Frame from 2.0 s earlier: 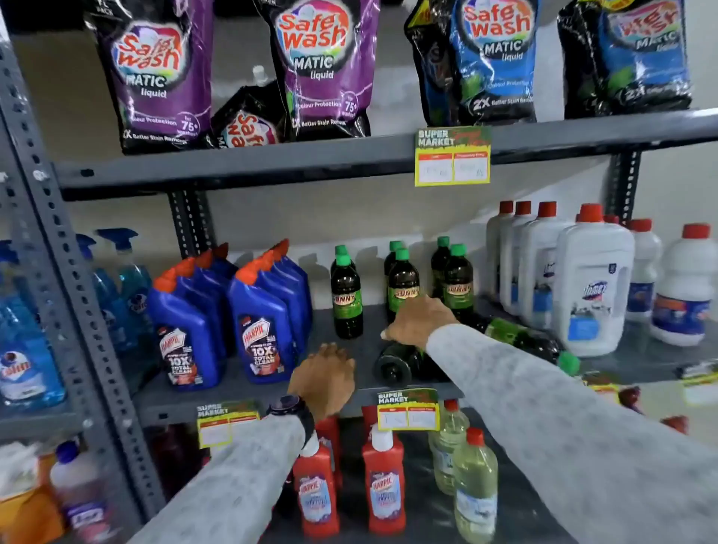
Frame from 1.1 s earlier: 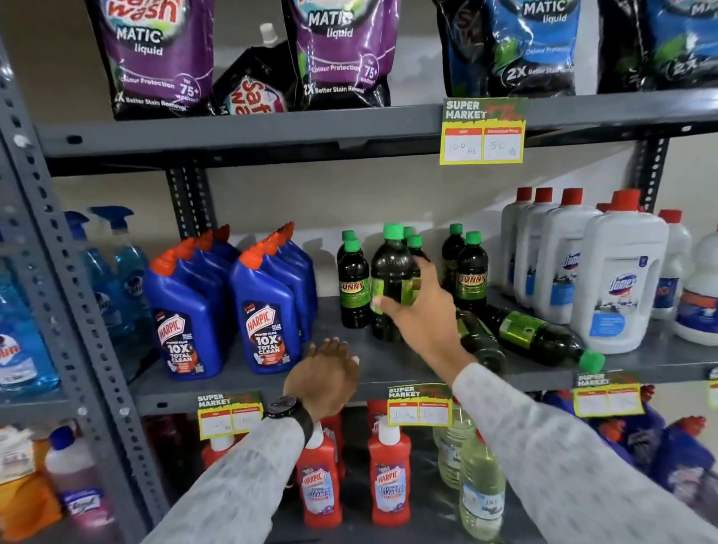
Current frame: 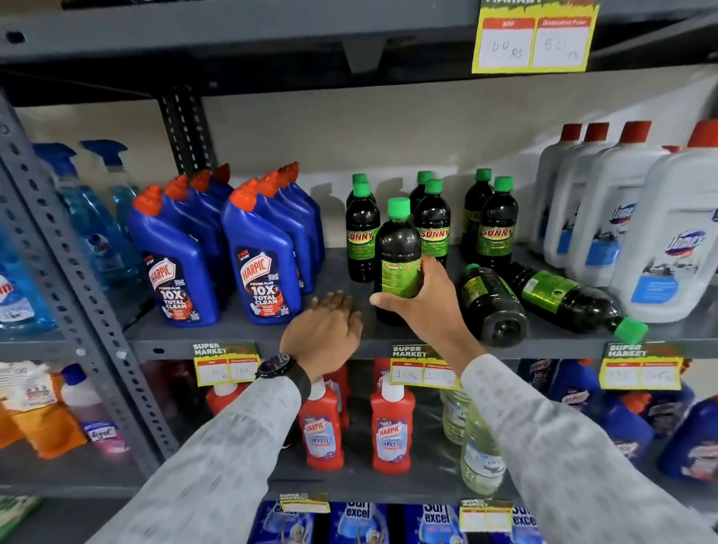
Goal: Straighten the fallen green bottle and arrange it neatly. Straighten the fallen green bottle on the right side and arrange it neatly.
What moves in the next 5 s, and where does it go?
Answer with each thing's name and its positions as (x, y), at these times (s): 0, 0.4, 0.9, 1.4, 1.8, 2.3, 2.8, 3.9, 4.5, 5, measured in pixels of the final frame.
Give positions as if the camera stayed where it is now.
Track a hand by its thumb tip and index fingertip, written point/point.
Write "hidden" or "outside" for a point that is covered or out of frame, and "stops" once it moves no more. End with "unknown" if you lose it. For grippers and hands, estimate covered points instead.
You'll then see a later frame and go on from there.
dark Sunny bottle with green cap: (491, 305) (491, 305) (491, 305) (491, 305) (491, 305) (495, 310) (472, 238) (458, 262) stops
right hand: (370, 298)/(402, 263) (383, 297)/(401, 262) (380, 301)/(394, 256) (373, 307)/(401, 260) (391, 263)/(432, 224) (461, 291)/(491, 293) (448, 232)/(486, 238) (430, 287)/(455, 258) (428, 288)/(459, 256) (430, 288)/(459, 262)

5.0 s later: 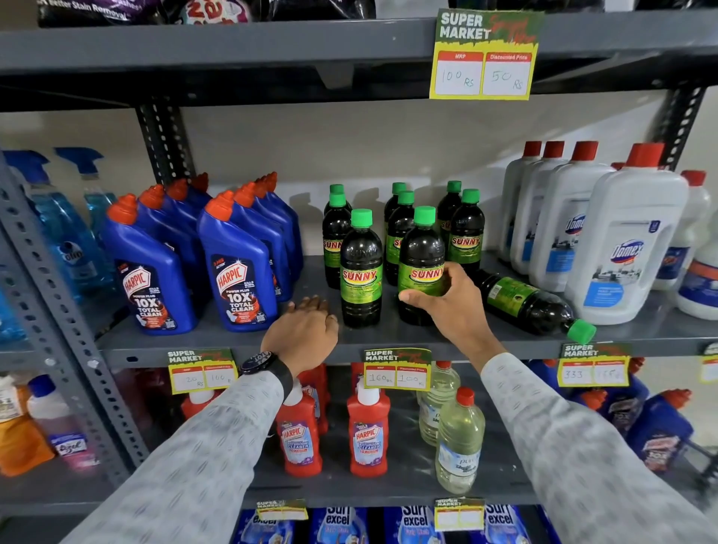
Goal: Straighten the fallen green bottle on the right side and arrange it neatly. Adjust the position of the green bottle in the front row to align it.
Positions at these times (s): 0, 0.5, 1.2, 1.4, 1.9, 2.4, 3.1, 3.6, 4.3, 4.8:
dark Sunny bottle with green cap: (422, 268) (436, 273) (422, 268) stops
dark Sunny bottle with green cap: (527, 304) (527, 304) (544, 314) (546, 319) (518, 264) (491, 272) stops
left hand: (330, 315)/(323, 299) (341, 321)/(334, 305) (334, 317)/(324, 314) (333, 314)/(324, 310) (333, 319)/(329, 311) (330, 313)/(323, 300) (335, 314)/(326, 298) (335, 314)/(324, 298) (333, 311)/(330, 303) (381, 317)/(355, 272)
right hand: (401, 294)/(429, 269) (418, 292)/(452, 270) (540, 320)/(577, 305) (541, 327)/(574, 319) (500, 219)/(525, 217) (466, 219)/(489, 209) (467, 296)/(488, 271) (475, 295)/(485, 260) (470, 288)/(519, 261) (404, 307)/(438, 272)

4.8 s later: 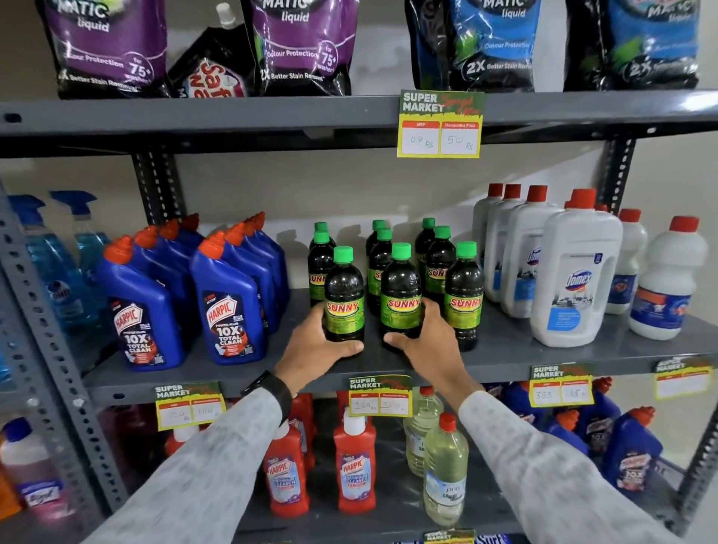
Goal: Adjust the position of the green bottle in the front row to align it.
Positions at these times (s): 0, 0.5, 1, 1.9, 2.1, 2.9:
dark Sunny bottle with green cap: (343, 299) (320, 302) stops
left hand: (365, 346)/(340, 304) (336, 350)/(312, 307) (337, 347)/(308, 298) (412, 350)/(360, 302) (411, 350)/(382, 311) (402, 343)/(381, 313)
right hand: (386, 336)/(417, 303) (382, 342)/(403, 306) (380, 342)/(407, 299) (449, 334)/(476, 303) (452, 337)/(476, 305) (450, 333)/(470, 301)

